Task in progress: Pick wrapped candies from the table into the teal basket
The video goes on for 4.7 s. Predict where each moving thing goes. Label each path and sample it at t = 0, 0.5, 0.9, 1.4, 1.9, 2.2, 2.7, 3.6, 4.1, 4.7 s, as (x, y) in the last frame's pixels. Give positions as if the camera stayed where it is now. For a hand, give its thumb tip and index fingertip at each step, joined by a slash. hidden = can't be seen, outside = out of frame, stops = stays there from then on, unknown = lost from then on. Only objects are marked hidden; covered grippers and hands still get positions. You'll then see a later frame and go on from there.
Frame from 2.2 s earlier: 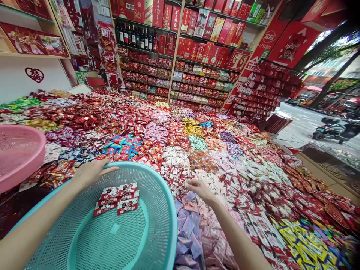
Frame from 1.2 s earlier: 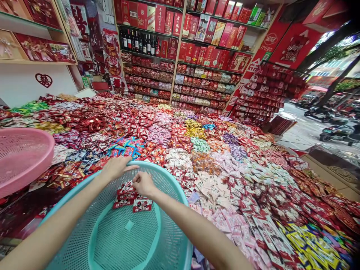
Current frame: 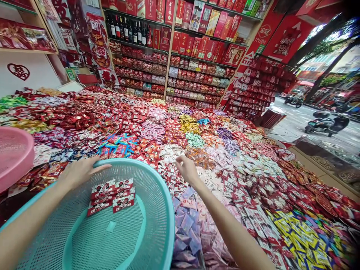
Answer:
teal plastic basket: (101, 218) (97, 219) (98, 219) (99, 218) (101, 218) (103, 218) (109, 219) (110, 219) (111, 219) (106, 218)
red and white candy packet: hidden hidden hidden hidden (174, 187) (176, 187) (179, 182) (132, 183) (131, 184) (123, 182)
left hand: (109, 166)/(99, 165) (101, 168)/(90, 170) (102, 168)/(90, 170) (105, 168)/(94, 167) (108, 166)/(97, 167) (110, 167)/(99, 167) (121, 164)/(111, 164) (126, 164)/(116, 162) (127, 165)/(117, 163) (119, 166)/(110, 163)
right hand: (176, 164)/(173, 165) (169, 186)/(173, 186) (169, 186)/(175, 182) (171, 184)/(176, 185) (173, 183)/(176, 185) (177, 183)/(176, 185) (184, 176)/(184, 177) (135, 189)/(132, 180) (136, 184)/(134, 184) (152, 162)/(151, 155)

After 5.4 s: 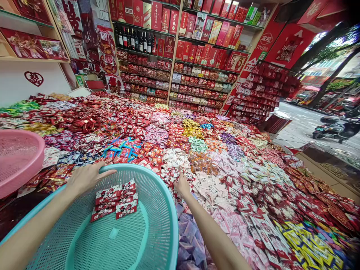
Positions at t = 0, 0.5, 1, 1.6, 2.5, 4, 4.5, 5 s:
teal plastic basket: (103, 224) (103, 223) (104, 223) (110, 224) (114, 223) hidden (108, 224) hidden
red and white candy packet: hidden (176, 184) (181, 179) (154, 179) (117, 220) (102, 224) stops
red and white candy packet: hidden hidden hidden hidden hidden hidden (182, 180) (179, 171)
left hand: (114, 171)/(103, 171) (114, 170)/(104, 170) (114, 171)/(103, 171) (125, 168)/(116, 167) (132, 168)/(122, 167) unknown
right hand: (176, 183)/(179, 174) (176, 184)/(179, 179) (181, 179)/(184, 183) (161, 176)/(164, 180) (124, 219)/(128, 222) (188, 184)/(187, 180) (188, 187)/(185, 180) (184, 170)/(186, 169)

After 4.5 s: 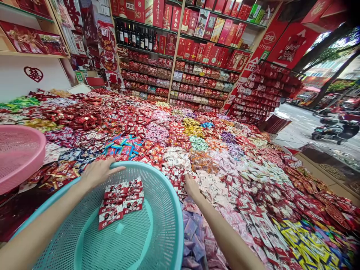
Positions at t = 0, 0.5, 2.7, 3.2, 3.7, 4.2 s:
red and white candy packet: (183, 178) (179, 170) (107, 213) stops
right hand: (189, 185)/(185, 178) (185, 168)/(187, 167) (180, 173)/(179, 173) (183, 191)/(181, 185) (184, 195)/(182, 189) (184, 194)/(185, 192)

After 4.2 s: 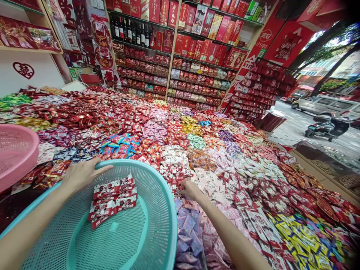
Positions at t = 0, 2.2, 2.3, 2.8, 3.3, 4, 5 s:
teal plastic basket: (103, 219) (110, 220) (110, 220) (110, 220) (111, 220) (107, 220) (102, 220)
red and white candy packet: (178, 186) (132, 221) (132, 221) (131, 226) (135, 206) (129, 207) (129, 207)
left hand: (111, 167)/(99, 166) (125, 163)/(116, 163) (125, 163)/(116, 163) (125, 164)/(115, 164) (127, 166)/(115, 164) (119, 167)/(109, 164) (110, 168)/(96, 169)
right hand: (182, 192)/(183, 190) (132, 224)/(129, 199) (133, 224)/(129, 199) (133, 226)/(128, 216) (142, 205)/(144, 198) (154, 185)/(153, 183) (181, 199)/(180, 198)

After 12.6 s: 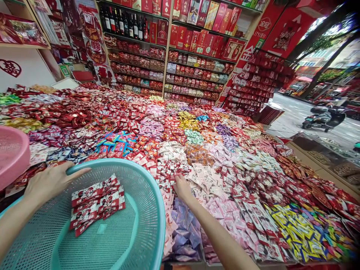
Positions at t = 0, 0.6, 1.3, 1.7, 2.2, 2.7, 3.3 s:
teal plastic basket: hidden hidden (99, 218) (107, 219) (110, 217) (108, 218) (101, 218)
red and white candy packet: (174, 179) (171, 182) (176, 165) (120, 191) (116, 198) (114, 200) (103, 202)
right hand: (176, 185)/(174, 182) (170, 185)/(170, 185) (179, 163)/(180, 165) (129, 186)/(128, 185) (125, 195)/(123, 189) (130, 206)/(131, 193) (141, 180)/(143, 175)

